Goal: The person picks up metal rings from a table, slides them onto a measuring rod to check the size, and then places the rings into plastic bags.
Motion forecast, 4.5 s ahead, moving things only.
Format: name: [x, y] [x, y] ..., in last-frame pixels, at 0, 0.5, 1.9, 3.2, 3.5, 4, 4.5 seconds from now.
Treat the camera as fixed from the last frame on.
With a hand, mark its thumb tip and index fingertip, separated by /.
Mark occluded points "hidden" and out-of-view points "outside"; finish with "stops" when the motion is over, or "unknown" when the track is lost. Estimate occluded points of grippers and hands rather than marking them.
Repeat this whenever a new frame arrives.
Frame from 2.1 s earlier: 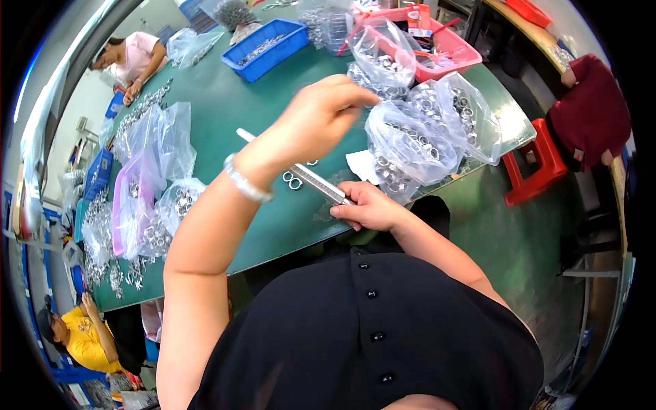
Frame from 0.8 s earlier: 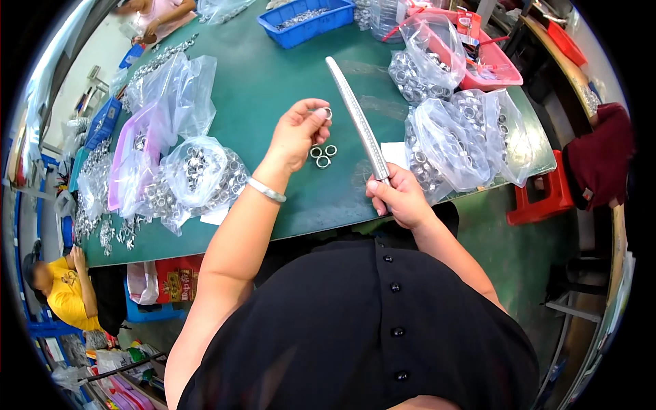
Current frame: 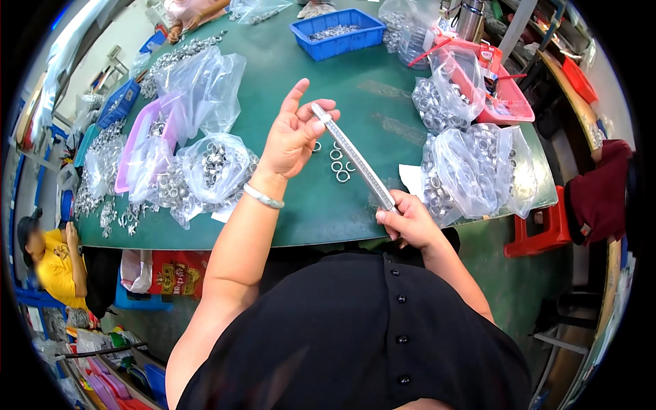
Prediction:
silver ring: [326, 119] [338, 133] [304, 151] stops
silver ring: [337, 145] hidden [317, 106] [324, 122] [219, 132] hidden hidden
left hand: [321, 121]/[310, 83] [335, 137]/[323, 91] [314, 113]/[318, 90] [318, 132]/[312, 90] [222, 139]/[207, 105] [133, 145]/[130, 135] [291, 150]/[300, 131]

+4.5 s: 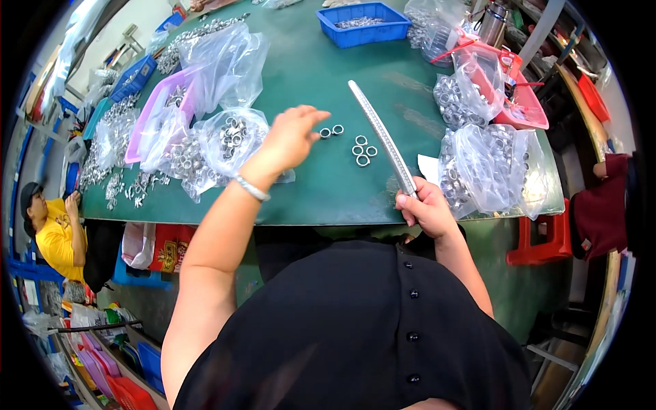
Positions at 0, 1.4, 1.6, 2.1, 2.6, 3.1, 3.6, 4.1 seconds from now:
metal ring sizing rod: [385, 138] [378, 144] [376, 145] [384, 140] [382, 141] [377, 146] [374, 148] [369, 151]
silver ring: [337, 129] [374, 129] [354, 107] [334, 107] [316, 108] [346, 121] [344, 122] hidden
silver ring: [358, 150] [358, 150] [358, 150] [356, 150] [336, 102] [368, 124] [363, 125] [299, 89]
left hand: [312, 131]/[323, 113] [366, 134]/[376, 123] [347, 109]/[357, 104] [346, 155]/[358, 142] [337, 114]/[328, 83] [362, 133]/[360, 86] [362, 135]/[359, 86] [298, 98]/[288, 62]

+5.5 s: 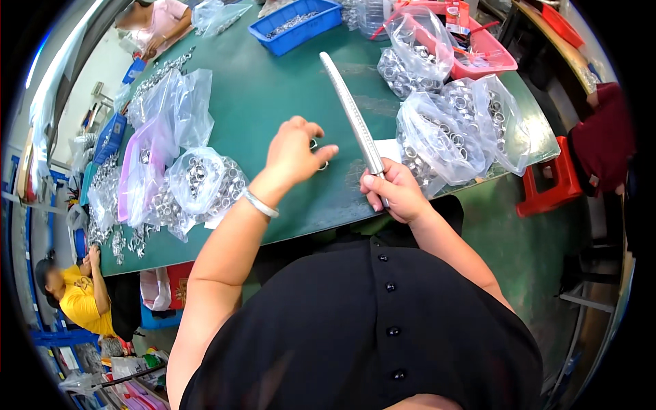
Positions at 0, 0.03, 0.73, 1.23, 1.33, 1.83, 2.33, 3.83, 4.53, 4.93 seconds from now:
metal ring sizing rod: [355, 116] [354, 116] [329, 139] [331, 137] [330, 138] [322, 145] [331, 135] [318, 142] [324, 141] [339, 134]
silver ring: [323, 152] [323, 152] [280, 98] [311, 119] [310, 119] [253, 102] hidden hidden hidden hidden
silver ring: [313, 143] [313, 143] [313, 143] [313, 143] [313, 143] [313, 143] [312, 146] [258, 96] [501, 92] hidden
left hand: [324, 138]/[316, 127] [326, 147]/[318, 135] [274, 103]/[276, 82] [307, 124]/[301, 96] [305, 125]/[303, 98] [250, 103]/[260, 99] [314, 150]/[312, 138] [257, 98]/[265, 94] [505, 108]/[498, 84] [282, 101]/[303, 81]
right hand: [366, 179]/[366, 178] [366, 179]/[367, 178] [356, 194]/[362, 192] [357, 194]/[363, 192] [357, 194]/[363, 192] [355, 196]/[362, 195] [358, 191]/[364, 191] [353, 197]/[359, 195] [346, 193]/[353, 193] [360, 190]/[363, 188]

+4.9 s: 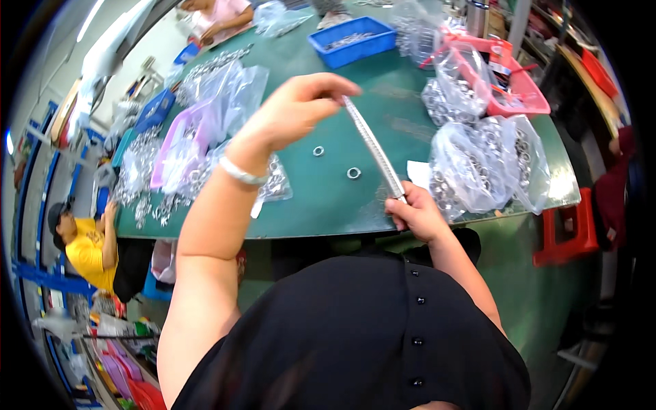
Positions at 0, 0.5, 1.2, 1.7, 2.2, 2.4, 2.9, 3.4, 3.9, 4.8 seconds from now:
metal ring sizing rod: [376, 150] [366, 146] [351, 157] [353, 156] [349, 156] [351, 152] [358, 148] [355, 152] [351, 156] [349, 161]
silver ring: [319, 151] [319, 151] [313, 118] [348, 147] [346, 148] [346, 144] hidden hidden hidden hidden
silver ring: [354, 173] [354, 173] [354, 173] [354, 173] [354, 173] [354, 173] [354, 173] [308, 113] [354, 156] [354, 163]
left hand: [332, 109]/[353, 95] [266, 149]/[265, 138] [310, 121]/[316, 110] [349, 159]/[354, 142] [345, 155]/[351, 141] [344, 148]/[350, 137] [325, 147]/[328, 138] [310, 118]/[315, 112] [350, 162]/[358, 152] [351, 170]/[361, 157]

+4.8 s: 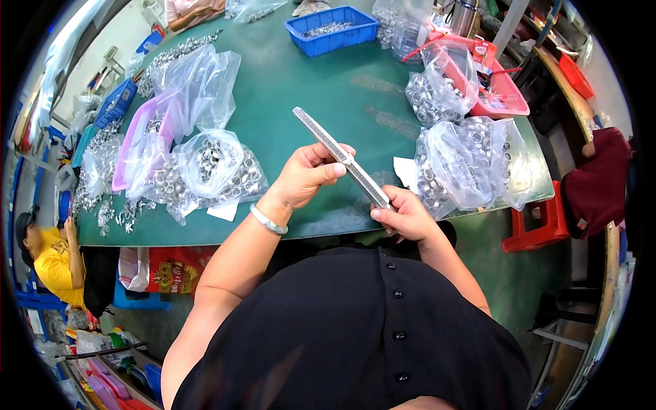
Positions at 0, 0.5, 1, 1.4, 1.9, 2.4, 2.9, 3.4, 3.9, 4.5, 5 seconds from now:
metal ring sizing rod: [344, 158] [366, 148] [409, 192] [465, 217] [487, 214] [403, 200] [344, 113] [345, 109] [354, 113] stops
silver ring: [348, 160] [371, 153] [403, 77] [468, 71] hidden hidden hidden hidden hidden hidden hidden
large clear bag of rings: [218, 168] [218, 168] [218, 168] [218, 168] [218, 168] [218, 168] [218, 168] [225, 169] [222, 162] [227, 162] [234, 160]
white paper slip: [222, 211] [222, 211] [222, 211] [222, 211] [222, 211] [222, 211] [222, 211] [222, 211] [214, 205] [201, 189] [187, 169]
left hand: [343, 167]/[352, 153] [367, 158]/[372, 144] [397, 73]/[393, 73] [467, 66]/[461, 67] [472, 141]/[465, 137] [320, 199]/[320, 189] [235, 217]/[229, 207] [216, 189]/[206, 168] [213, 138]/[206, 133] [184, 141]/[192, 146] [192, 143]/[197, 130]
right hand: [373, 213]/[380, 212] [381, 209]/[383, 207] [422, 256]/[427, 255] [458, 277]/[462, 278] [470, 275]/[471, 274] [423, 258]/[426, 256] [364, 138]/[370, 124] [362, 130]/[361, 112] [242, 213]/[244, 208] [229, 130]/[225, 129] [249, 124]/[249, 110]

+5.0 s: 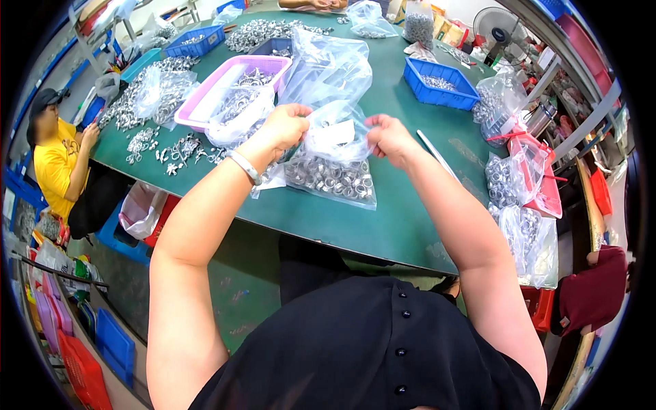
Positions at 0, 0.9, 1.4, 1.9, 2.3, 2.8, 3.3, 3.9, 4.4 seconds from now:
large clear bag of rings: [332, 159] [351, 152] stops
small clear bag of rings: [240, 121] [263, 140] [257, 146] [265, 149] [267, 151] [265, 153] [268, 141] [270, 131] [270, 131]
clear bluish bag of rings: [523, 241] [523, 241] [523, 241] [523, 241] [523, 241] [523, 241] [523, 241] [523, 241] [498, 242]
white paper slip: [273, 178] [273, 181] [274, 206] [220, 98] [222, 102] [253, 144] [281, 137] [296, 141] [296, 141]
left hand: [306, 122]/[312, 112] [231, 135]/[225, 117] [241, 136]/[239, 131] [255, 152]/[255, 146] [258, 152]/[257, 146] [242, 147]/[240, 133] [242, 109]/[239, 105] [369, 209]/[376, 196] [464, 227]/[469, 226]
right hand: [366, 135]/[365, 122] [293, 185]/[292, 181] [301, 190]/[304, 188] [255, 106]/[249, 96] [253, 109]/[239, 89] [281, 107]/[275, 103] [301, 65]/[293, 63] [498, 254]/[500, 244] [505, 279]/[519, 258]

